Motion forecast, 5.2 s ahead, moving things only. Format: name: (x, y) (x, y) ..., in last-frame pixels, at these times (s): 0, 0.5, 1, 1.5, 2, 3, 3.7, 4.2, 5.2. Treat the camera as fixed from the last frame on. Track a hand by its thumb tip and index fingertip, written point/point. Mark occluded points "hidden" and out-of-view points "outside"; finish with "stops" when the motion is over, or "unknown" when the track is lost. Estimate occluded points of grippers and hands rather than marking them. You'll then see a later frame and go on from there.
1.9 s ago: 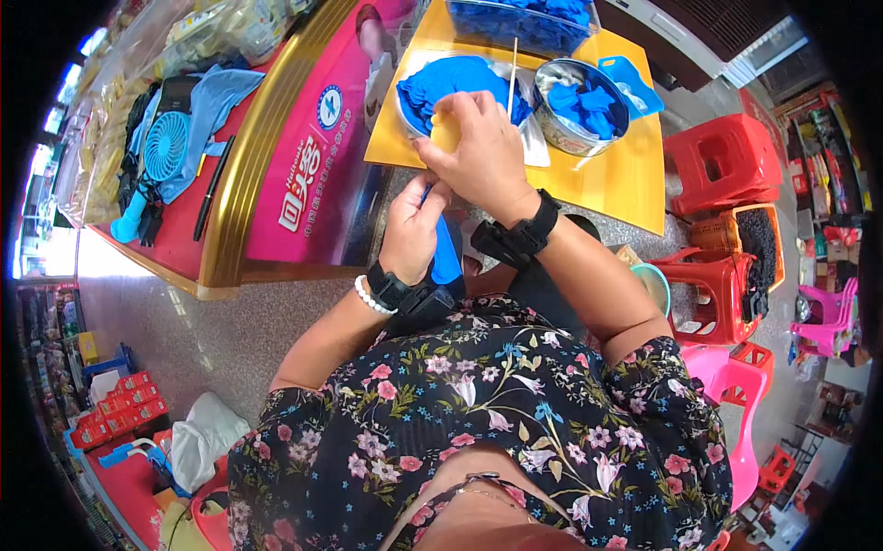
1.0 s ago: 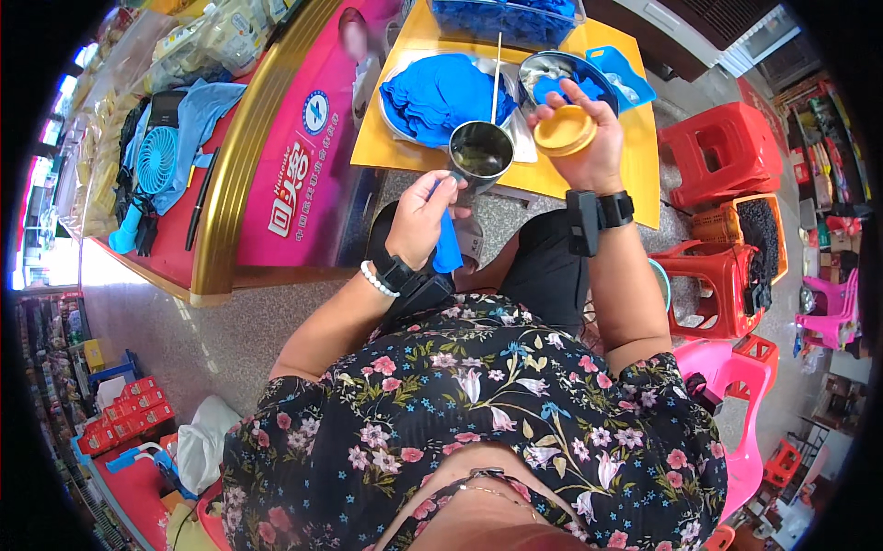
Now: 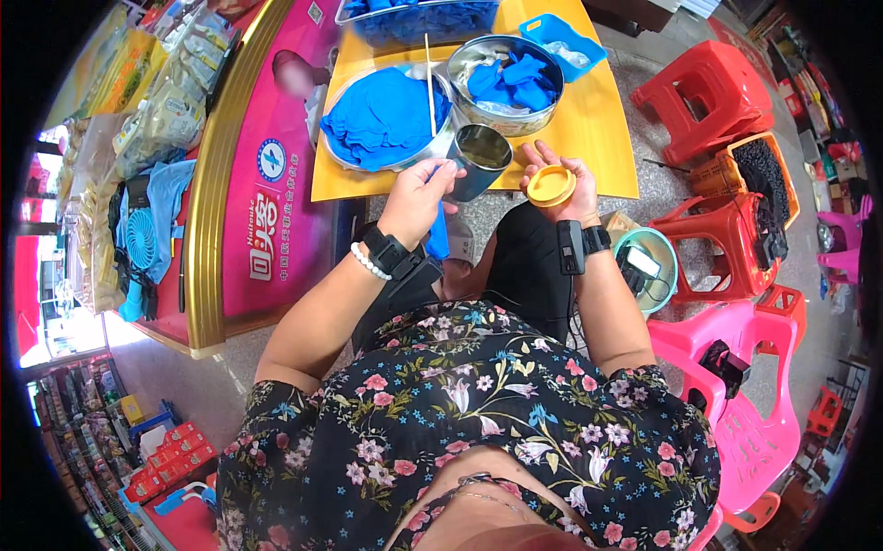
dark teal mug: (477, 160) (483, 156) (490, 155) (491, 154) (494, 154) (436, 143) (479, 157) (491, 150) (492, 153)
yellow mug lid: (550, 186) (548, 186) (548, 185) (548, 184) (547, 183) (592, 164) (585, 184) stops
blue fabric piece: (437, 236) (446, 225) (451, 217) (452, 213) (454, 208) (394, 221) (436, 220) (452, 208) (453, 205)
left hand: (452, 163)/(463, 173) (466, 152)/(472, 166) (477, 147)/(481, 162) (479, 144)/(481, 159) (483, 142)/(483, 158) (394, 154)/(406, 157) (456, 151)/(460, 172) (476, 142)/(478, 157) (480, 141)/(478, 159)
right hand: (564, 158)/(540, 143) (563, 158)/(540, 144) (563, 158)/(539, 144) (561, 155)/(539, 143) (560, 156)/(538, 142) (601, 136)/(584, 130) (598, 162)/(577, 150) (596, 162)/(576, 149) (591, 158)/(571, 147)

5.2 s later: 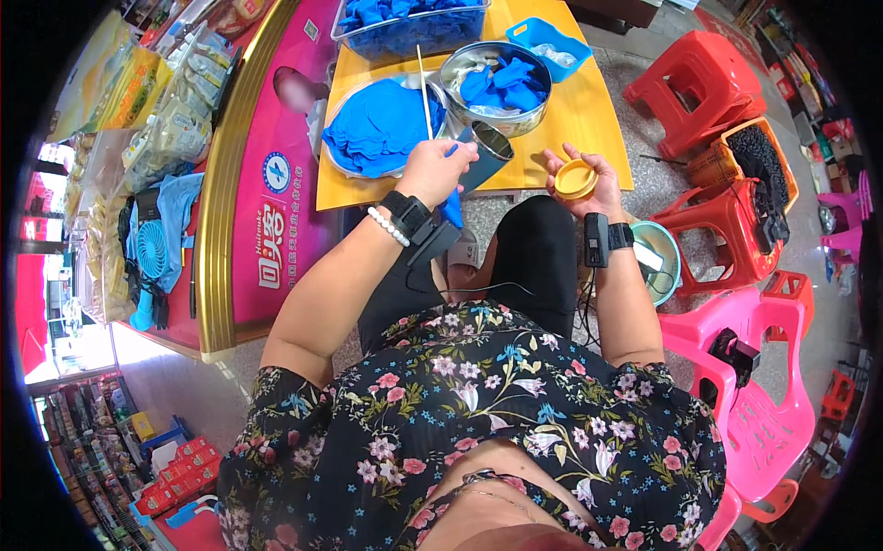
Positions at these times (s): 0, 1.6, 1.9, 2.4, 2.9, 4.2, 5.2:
dark teal mug: (487, 154) (388, 214) (340, 214) (167, 210) stops
yellow mug lid: (574, 179) (347, 171) (297, 176) (150, 187) (151, 196) (149, 206) (149, 206)
blue fabric piece: (453, 207) (348, 299) (313, 301) (200, 251) (197, 234) (401, 210) (419, 194)
left hand: (475, 144)/(475, 161) (316, 218)/(347, 205) (269, 231)/(296, 219) (147, 234)/(156, 223) (153, 227)/(164, 216) (377, 163)/(382, 131) (427, 228)/(431, 203)
right hand: (584, 154)/(564, 146) (310, 216)/(315, 171) (270, 225)/(245, 156) (432, 117)/(436, 118) (549, 160)/(546, 160) (399, 229)/(409, 210) (442, 187)/(436, 191)

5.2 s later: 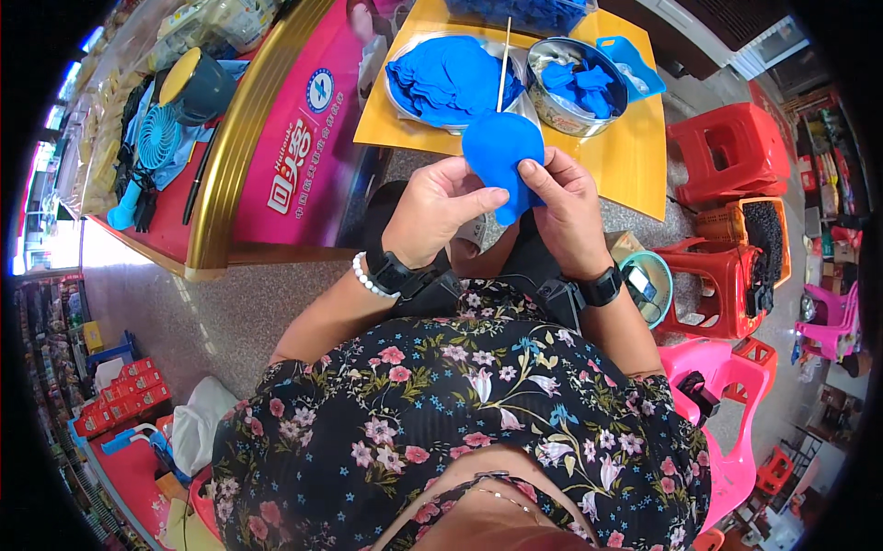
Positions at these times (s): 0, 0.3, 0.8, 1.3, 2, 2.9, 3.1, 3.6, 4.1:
blue fabric piece: (502, 157) (490, 156) (484, 161) (514, 169) (502, 158) (494, 161) (494, 171) (497, 184) (524, 172)
left hand: (503, 193)/(509, 170) (500, 195)/(504, 172) (489, 170)/(493, 152) (469, 158)/(451, 145) (497, 158)/(500, 158) (507, 155)/(507, 139) (501, 162)/(509, 140) (494, 159)/(505, 147) (492, 149)/(511, 142)
right hand: (530, 159)/(518, 160) (526, 160)/(512, 163) (508, 169)/(508, 173) (503, 179)/(522, 182) (515, 158)/(519, 163) (500, 178)/(511, 181) (519, 160)/(532, 154) (509, 162)/(522, 165) (524, 150)/(523, 157)

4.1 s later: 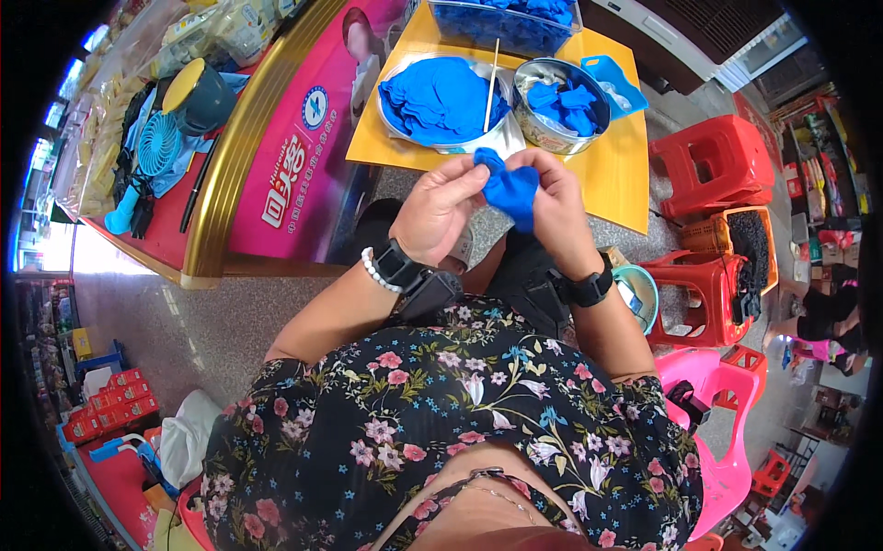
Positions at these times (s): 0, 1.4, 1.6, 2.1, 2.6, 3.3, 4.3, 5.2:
blue fabric piece: (509, 189) (501, 174) (500, 176) (498, 182) (494, 169) (508, 173) (489, 172) (490, 171)
left hand: (478, 166)/(497, 160) (493, 200)/(499, 170) (492, 197)/(500, 177) (493, 176)/(504, 175) (498, 180)/(493, 180) (490, 186)/(497, 177) (495, 183)/(499, 165) (494, 174)/(503, 162)
right hand: (510, 168)/(508, 174) (507, 185)/(495, 190) (511, 180)/(504, 196) (509, 180)/(511, 196) (509, 180)/(516, 176) (511, 188)/(517, 184) (511, 179)/(512, 172) (510, 182)/(520, 184)

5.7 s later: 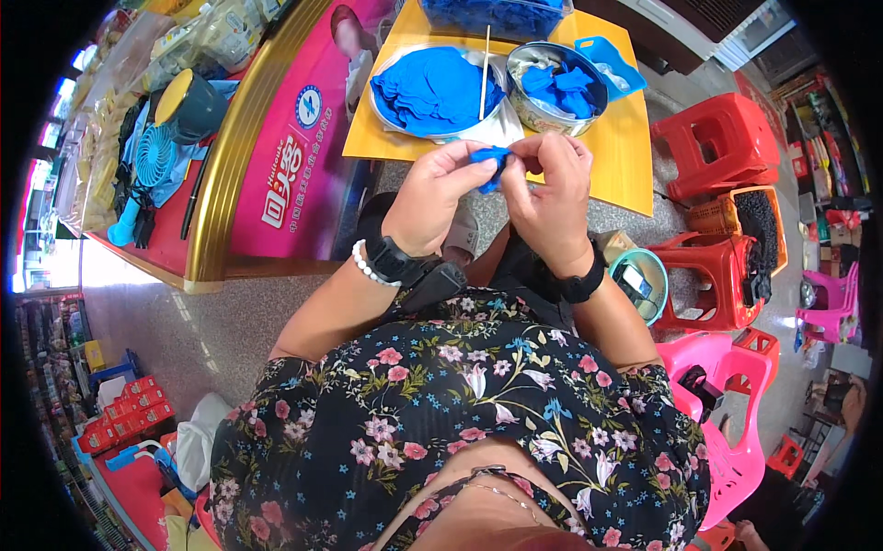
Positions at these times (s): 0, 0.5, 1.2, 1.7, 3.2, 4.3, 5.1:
blue fabric piece: (490, 164) (486, 166) (494, 186) (488, 149) (492, 170) stops
left hand: (485, 159)/(498, 148) (481, 157)/(504, 158) (486, 194)/(508, 189) (479, 165)/(497, 151) (477, 160)/(468, 159) (474, 147)/(479, 138) (476, 155)/(472, 144)
right hand: (512, 163)/(519, 163) (505, 161)/(497, 163) (504, 167)/(501, 163) (509, 149)/(500, 153) (515, 153)/(517, 159) (502, 166)/(489, 158) (504, 165)/(488, 157)

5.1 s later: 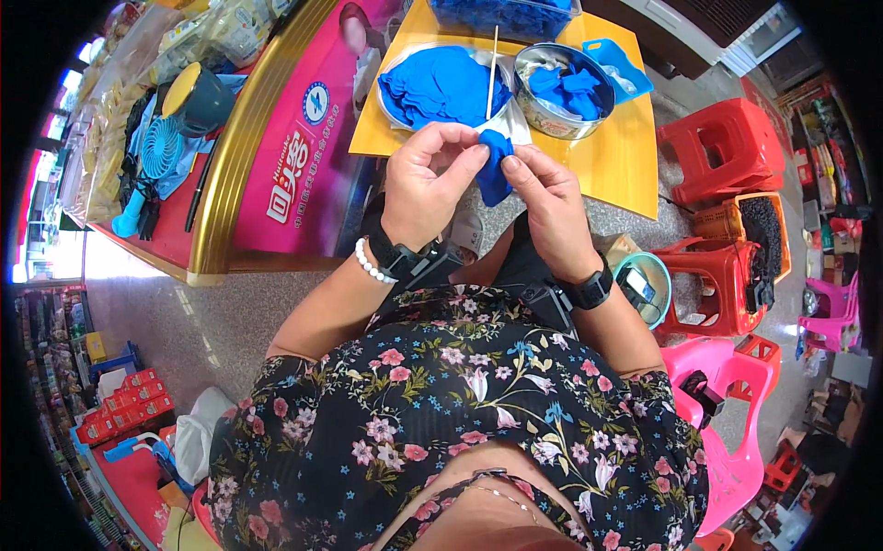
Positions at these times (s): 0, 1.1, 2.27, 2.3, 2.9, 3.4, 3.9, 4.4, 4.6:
blue fabric piece: (495, 165) (483, 156) (501, 147) (501, 148) (490, 176) (492, 198) (491, 189) (470, 170) (478, 173)
left hand: (481, 153)/(477, 141) (485, 149)/(495, 142) (492, 171)/(497, 174) (487, 165)/(495, 166) (455, 133)/(468, 128) (480, 147)/(489, 146) (486, 152)/(496, 152) (474, 136)/(476, 136) (489, 149)/(490, 149)
right hand: (508, 163)/(493, 155) (500, 167)/(497, 175) (504, 166)/(502, 142) (506, 164)/(503, 141) (523, 160)/(516, 146) (512, 181)/(520, 175) (511, 175)/(518, 166) (480, 182)/(492, 169) (488, 178)/(493, 184)

